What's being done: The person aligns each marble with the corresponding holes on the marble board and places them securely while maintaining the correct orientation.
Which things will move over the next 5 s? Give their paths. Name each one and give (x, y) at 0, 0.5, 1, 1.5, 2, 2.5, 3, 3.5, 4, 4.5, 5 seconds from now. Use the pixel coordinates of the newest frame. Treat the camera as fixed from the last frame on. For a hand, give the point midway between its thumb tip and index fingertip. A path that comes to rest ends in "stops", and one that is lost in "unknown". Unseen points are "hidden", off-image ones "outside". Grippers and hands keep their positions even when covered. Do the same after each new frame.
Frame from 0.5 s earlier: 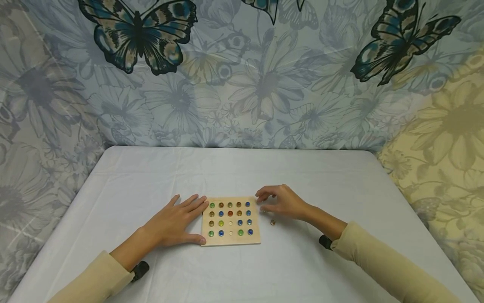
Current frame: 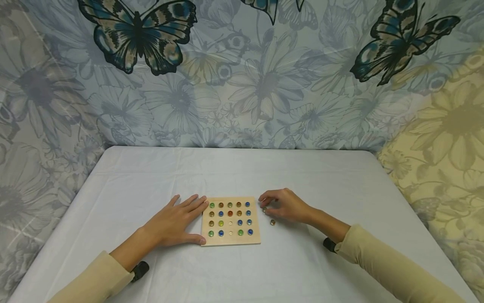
clear glass marble: (264, 210) (263, 209) (259, 203) (245, 208) (234, 213) (228, 220) stops
right hand: (268, 209) (268, 209) (265, 205) (250, 208) (238, 215) (233, 222) (239, 212) (264, 210) (275, 220) stops

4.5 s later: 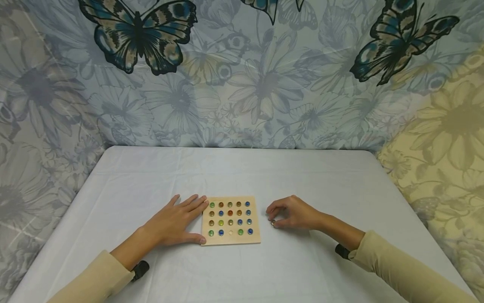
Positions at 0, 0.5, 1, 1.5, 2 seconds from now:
amber-tinted glass marble: (272, 222) (272, 220) (262, 212) (248, 215) (236, 222)
right hand: (276, 222) (275, 222) (268, 214) (254, 214) (240, 222)

